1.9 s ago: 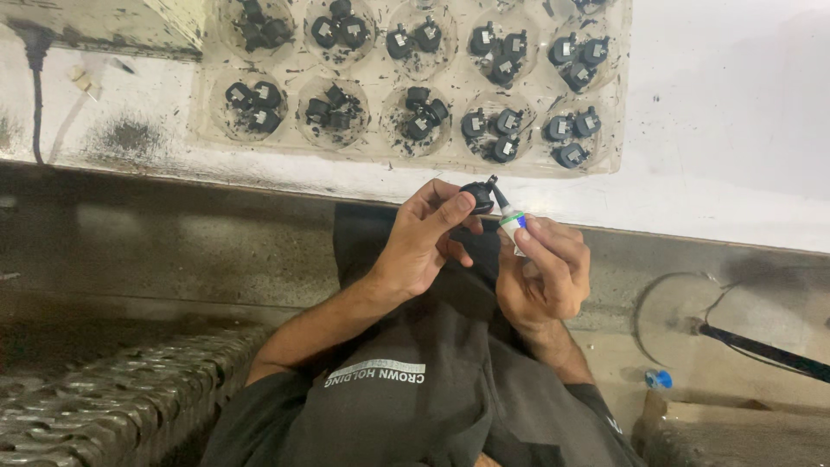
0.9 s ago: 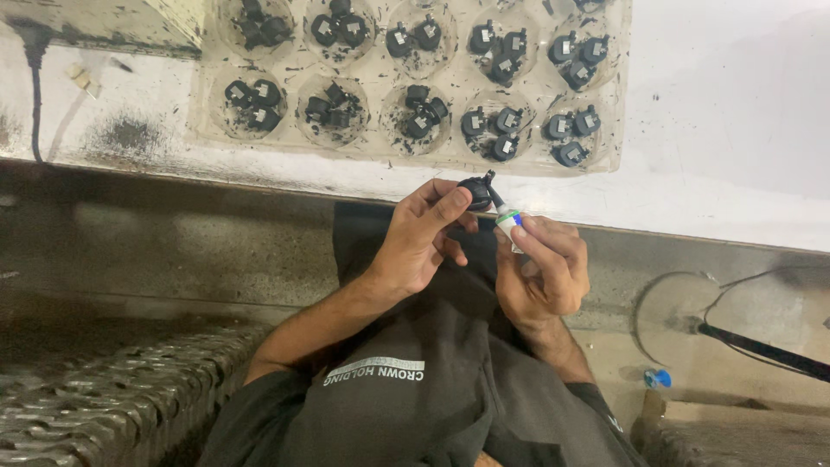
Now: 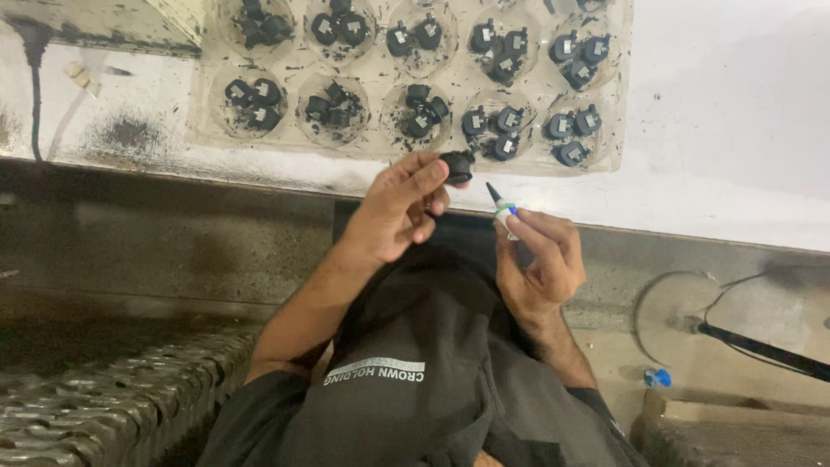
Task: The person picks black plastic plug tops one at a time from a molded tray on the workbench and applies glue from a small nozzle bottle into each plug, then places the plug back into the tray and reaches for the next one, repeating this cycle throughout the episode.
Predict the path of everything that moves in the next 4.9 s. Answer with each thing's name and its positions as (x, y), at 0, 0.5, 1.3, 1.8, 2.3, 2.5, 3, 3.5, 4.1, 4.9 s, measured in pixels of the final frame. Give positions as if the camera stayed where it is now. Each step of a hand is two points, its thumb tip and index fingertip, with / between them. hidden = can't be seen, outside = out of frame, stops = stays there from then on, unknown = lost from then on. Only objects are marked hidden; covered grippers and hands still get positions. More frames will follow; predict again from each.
glue tube with black nozzle: (506, 215) (536, 205) (558, 196) (568, 198) (575, 197) (574, 198) (576, 220) (574, 206) (522, 233) (516, 228)
black plastic plug top: (436, 109) (436, 109) hidden hidden hidden (398, 113) (445, 151) (500, 197) (474, 185) (471, 176)
left hand: (437, 168)/(450, 169) (420, 72)/(419, 50) (432, 117)/(426, 100) (409, 114)/(414, 102) (408, 126)/(412, 95) (410, 124)/(411, 93) (531, 266)/(542, 241) (480, 217)/(488, 180) (456, 201)/(464, 158) (455, 194)/(462, 151)
right hand: (500, 224)/(513, 220) (528, 213)/(544, 213) (551, 209)/(578, 196) (567, 210)/(593, 198) (570, 215)/(590, 203) (573, 215)/(593, 202) (567, 231)/(602, 239) (564, 223)/(595, 220) (512, 238)/(539, 243) (505, 235)/(533, 237)

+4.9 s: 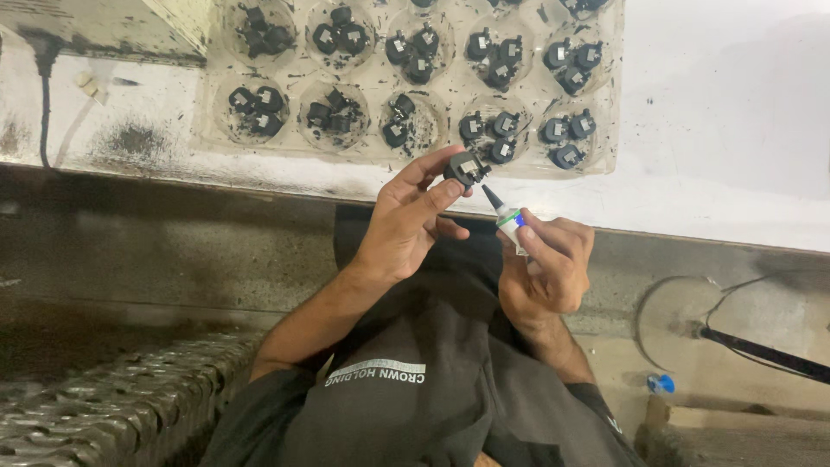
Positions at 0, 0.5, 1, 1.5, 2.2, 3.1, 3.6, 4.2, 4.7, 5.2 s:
glue tube with black nozzle: (510, 221) (508, 216) (508, 217) (506, 221) (526, 225) (520, 216) (519, 216) (513, 220) (529, 204) (562, 203)
black plastic plug top: (466, 169) (472, 169) (473, 173) (470, 175) (472, 187) (482, 194) (482, 192) (479, 194) (439, 141) (435, 141)
left hand: (451, 189)/(458, 149) (458, 190)/(466, 149) (458, 193)/(466, 154) (456, 193)/(464, 156) (456, 190)/(456, 190) (468, 195)/(468, 198) (468, 194)/(467, 196) (463, 191)/(462, 201) (447, 148)/(441, 134) (423, 115)/(412, 97)
right hand: (500, 228)/(526, 227) (497, 226)/(522, 223) (502, 225)/(521, 224) (499, 229)/(518, 229) (517, 231)/(543, 235) (514, 224)/(533, 224) (515, 225)/(534, 224) (510, 230)/(525, 226) (525, 217)/(544, 212) (559, 214)/(580, 207)

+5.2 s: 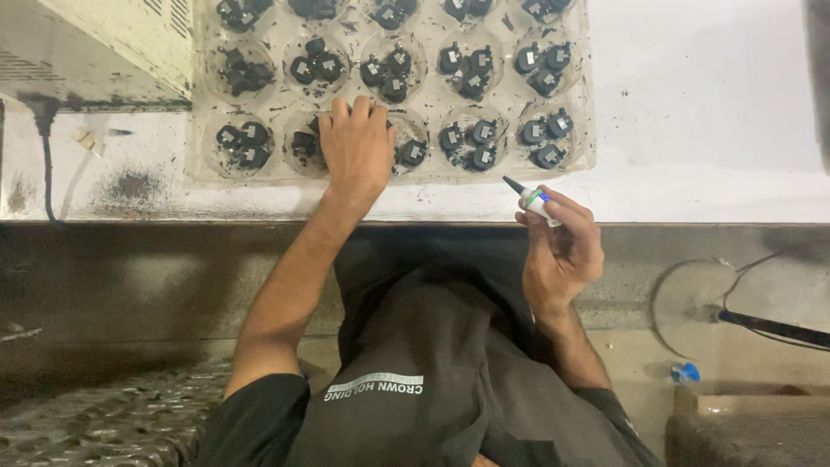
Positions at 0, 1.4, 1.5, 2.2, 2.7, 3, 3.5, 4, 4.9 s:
glue tube with black nozzle: (534, 202) (519, 211) (509, 222) (476, 230) (477, 232) (475, 233) (491, 235) (481, 228) (475, 229)
black plastic plug top: hidden (448, 206) (431, 193) (427, 194) (427, 194) (427, 194) (435, 209) stops
left hand: (395, 133)/(382, 117) (447, 226)/(449, 193) (429, 212)/(429, 175) (427, 216)/(428, 177) (427, 215)/(428, 176) (426, 214)/(429, 177) (429, 218)/(427, 211) stops
right hand: (533, 213)/(552, 203) (513, 222)/(540, 208) (500, 230)/(527, 217) (472, 234)/(490, 230) (472, 236)/(490, 233) (474, 239)/(491, 237) (489, 238)/(508, 238) (482, 233)/(497, 233) (473, 234)/(488, 234)

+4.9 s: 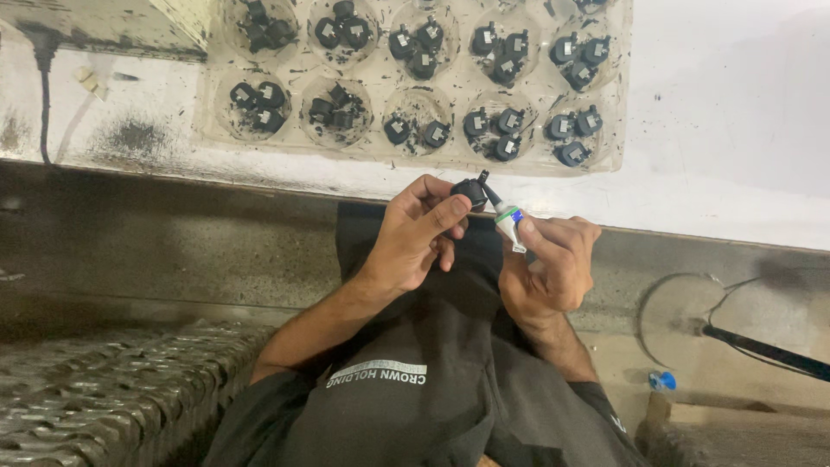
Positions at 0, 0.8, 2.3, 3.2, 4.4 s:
glue tube with black nozzle: (508, 219) (507, 204) (555, 191) (547, 200) (505, 210)
black plastic plug top: (469, 193) (412, 114) (423, 106) stops
black plastic plug top: (397, 130) hidden (405, 122) (520, 238) (468, 167)
left hand: (458, 203)/(454, 199) (415, 125)/(409, 110) (414, 130)/(401, 106) (502, 255)/(514, 225) (457, 189)/(461, 149)
right hand: (503, 224)/(525, 226) (504, 215)/(522, 208) (551, 208)/(571, 197) (542, 213)/(562, 207) (499, 219)/(517, 217)

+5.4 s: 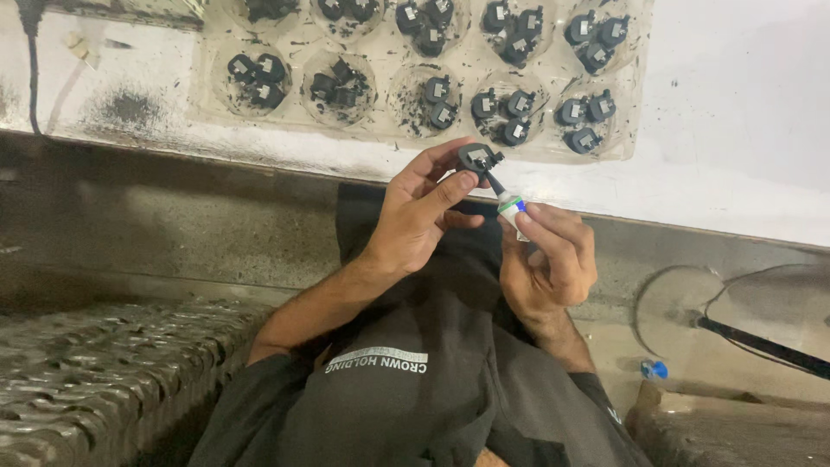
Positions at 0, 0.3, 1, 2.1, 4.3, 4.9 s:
glue tube with black nozzle: (511, 206) (524, 207) (501, 199) (490, 204) (542, 196) (548, 215)
black plastic plug top: (477, 160) (476, 171) (463, 175) (455, 175) (392, 124) (392, 124)
left hand: (463, 180)/(470, 142) (459, 181)/(462, 166) (449, 180)/(450, 180) (438, 175)/(446, 184) outside (506, 275)/(522, 237)
right hand: (503, 218)/(522, 217) (514, 215)/(535, 221) (492, 205)/(508, 206) (485, 212)/(499, 212) (536, 209)/(551, 202) (538, 223)/(555, 223)

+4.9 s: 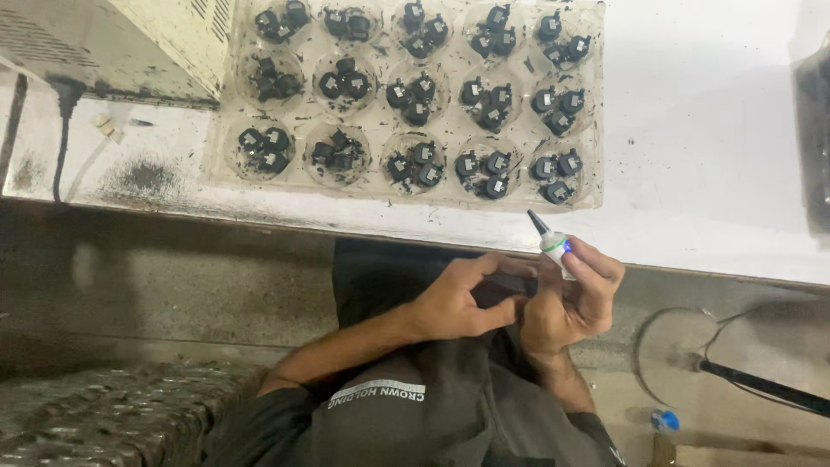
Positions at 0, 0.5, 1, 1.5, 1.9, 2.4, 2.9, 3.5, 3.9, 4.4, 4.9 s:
glue tube with black nozzle: (554, 244) (517, 245) (497, 252) (490, 252) (490, 254) (488, 259) (532, 257) (538, 252) (534, 252) (506, 252) (501, 249)
black plastic plug top: hidden (451, 202) (459, 208) (460, 210) (461, 212) (460, 212) (457, 224) (441, 219) (446, 225) (467, 227) (464, 227)
left hand: (519, 303)/(531, 266) (447, 222)/(449, 188) (448, 228)/(452, 191) (450, 231)/(454, 195) (451, 232)/(455, 196) (449, 232)/(454, 197) (443, 231)/(450, 212) (426, 220)/(438, 215) (431, 225)/(442, 225) (454, 229)/(456, 228) (452, 230)/(454, 227)
right hand: (544, 253)/(562, 251) (508, 256)/(528, 255) (490, 261)/(507, 263) (485, 261)/(499, 263) (486, 265)/(498, 267) (484, 268)/(496, 270) (528, 262)/(544, 265) (536, 264)/(559, 253) (532, 265)/(552, 253) (505, 256)/(524, 255) (497, 252)/(515, 253)

